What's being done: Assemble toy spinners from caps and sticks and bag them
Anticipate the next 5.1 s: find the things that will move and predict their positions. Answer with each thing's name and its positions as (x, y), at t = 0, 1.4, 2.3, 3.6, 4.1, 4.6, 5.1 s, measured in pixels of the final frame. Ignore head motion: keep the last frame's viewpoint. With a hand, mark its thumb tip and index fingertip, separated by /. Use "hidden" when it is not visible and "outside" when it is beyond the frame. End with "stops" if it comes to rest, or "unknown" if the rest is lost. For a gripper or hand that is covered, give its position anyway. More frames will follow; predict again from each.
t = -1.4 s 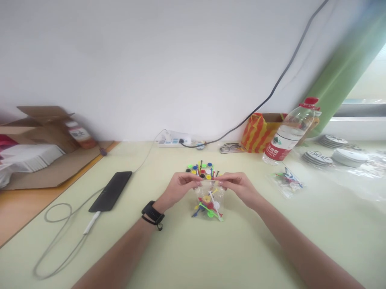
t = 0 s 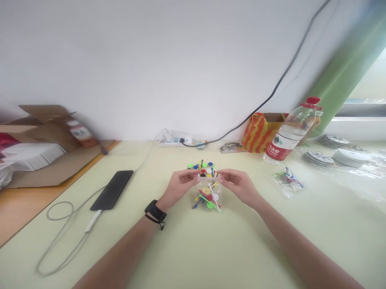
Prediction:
clear bag of toy spinners: (207, 196) (210, 204) (211, 206) (217, 198) (219, 214) (211, 226) (223, 231)
left hand: (201, 180)/(202, 175) (211, 189)/(213, 191) (207, 187)/(207, 190) (211, 201)/(210, 203) (207, 191)/(201, 205) (212, 208)/(209, 211) (212, 213)/(206, 216)
right hand: (220, 181)/(217, 177) (214, 189)/(214, 193) (217, 187)/(236, 193) (224, 180)/(227, 188) (219, 191)/(225, 198) (214, 207)/(218, 209) (224, 212)/(227, 212)

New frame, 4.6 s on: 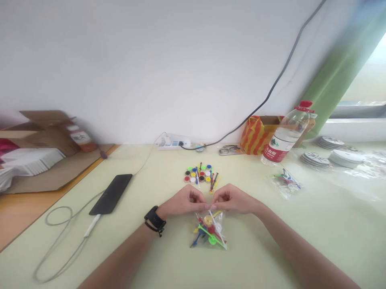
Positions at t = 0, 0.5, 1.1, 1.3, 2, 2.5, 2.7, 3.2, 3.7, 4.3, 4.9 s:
clear bag of toy spinners: (209, 228) (221, 233) (207, 232) (210, 226) (212, 225) (218, 234) (223, 239) (239, 178) (259, 165) stops
left hand: (211, 211)/(207, 214) (210, 215)/(204, 218) (214, 210)/(210, 212) (212, 206)/(207, 208) (212, 208)/(209, 209) (212, 221)/(206, 218) (212, 225)/(202, 222) (204, 182)/(206, 203) (204, 183)/(206, 201) (211, 196)/(210, 208) (212, 197)/(211, 208)
right hand: (213, 210)/(217, 212) (222, 214)/(226, 214) (216, 213)/(221, 214) (218, 205)/(225, 207) (217, 205)/(222, 207) (223, 214)/(226, 215) (225, 217)/(224, 217) (250, 168)/(249, 169) (251, 174)/(249, 176) (232, 179)/(228, 173) (215, 197)/(209, 186)

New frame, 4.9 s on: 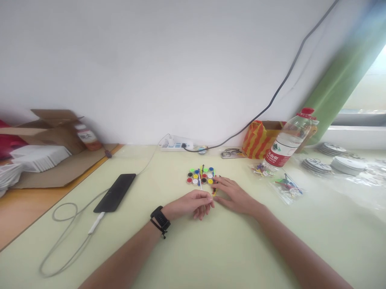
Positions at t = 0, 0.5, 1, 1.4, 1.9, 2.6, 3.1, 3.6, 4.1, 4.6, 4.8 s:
red spinner stick: (217, 180) (219, 177) (222, 173) (225, 172) (230, 179) (225, 179) (219, 181) (212, 184) (214, 183) (216, 182) (222, 176)
right hand: (217, 199)/(211, 188) (222, 191)/(219, 188) (223, 187)/(219, 180) (224, 183)/(221, 175) (227, 178)/(229, 183) (226, 181)/(218, 176) (224, 184)/(220, 185) (223, 187)/(215, 185) (220, 186)/(216, 185) (224, 186)/(220, 184) (229, 181)/(225, 180)

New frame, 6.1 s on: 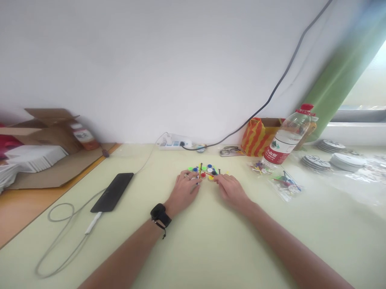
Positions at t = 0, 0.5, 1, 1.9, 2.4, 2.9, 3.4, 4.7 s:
red spinner stick: (214, 180) (213, 180) (216, 188) (218, 181) (208, 189) (204, 192) (204, 192) (204, 186)
red round cap: (203, 175) (203, 176) (209, 194) (205, 190) (207, 189) (207, 191) (207, 192) (208, 187)
left hand: (198, 186)/(204, 182) (199, 184)/(204, 183) (211, 198)/(212, 194) (211, 196)/(210, 190) (211, 197)/(212, 189) (212, 196)/(214, 192) (211, 196)/(213, 193) (207, 188)/(208, 184)
right hand: (222, 185)/(214, 183) (223, 186)/(214, 186) (230, 184)/(229, 190) (219, 182)/(219, 187) (214, 190)/(213, 200) (213, 195)/(214, 201) (214, 193)/(213, 195) (220, 187)/(230, 205)

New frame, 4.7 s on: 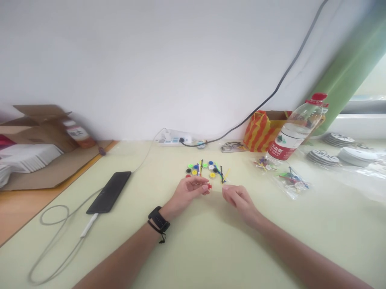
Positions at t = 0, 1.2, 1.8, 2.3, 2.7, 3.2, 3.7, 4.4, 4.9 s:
red spinner stick: (205, 185) (206, 188) (206, 186) (191, 170) (184, 169) (184, 170) (189, 172) stops
red round cap: (209, 186) (210, 189) (209, 187) (191, 172) (187, 171) (186, 171) (188, 173) stops
left hand: (208, 187)/(209, 183) (210, 189)/(212, 186) (209, 187)/(210, 184) (189, 170)/(192, 171) (185, 170)/(188, 171) (185, 171)/(189, 170) (187, 172)/(190, 172) stops
right hand: (222, 186)/(233, 205) (220, 188)/(225, 195) (227, 183)/(226, 183) (235, 177)/(228, 172) (233, 180)/(229, 178) (231, 180)/(228, 181) (230, 181)/(226, 183) (231, 176)/(226, 176) (231, 180)/(225, 179)

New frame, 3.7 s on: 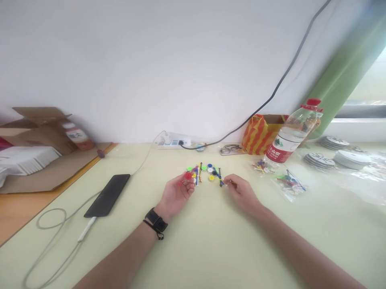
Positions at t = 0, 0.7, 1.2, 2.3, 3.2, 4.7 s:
red spinner stick: (189, 175) (190, 173) (190, 175) (194, 178) (214, 191) (213, 180)
red round cap: (188, 176) (189, 176) (189, 176) (192, 178) (213, 191) (212, 181)
yellow spinner stick: (229, 184) (227, 175) (222, 180) (220, 182) hidden (204, 192)
yellow round cap: (212, 178) (212, 178) (212, 178) (212, 178) (212, 178) (208, 191)
left hand: (187, 175)/(190, 175) (188, 174)/(190, 176) (188, 175)/(190, 176) (190, 174)/(193, 176) (208, 199)/(214, 195) (213, 197)/(213, 188)
right hand: (230, 184)/(225, 186) (230, 179)/(225, 179) (230, 183)/(224, 182) (224, 190)/(220, 190) (220, 204)/(232, 206) (218, 196)/(216, 195)

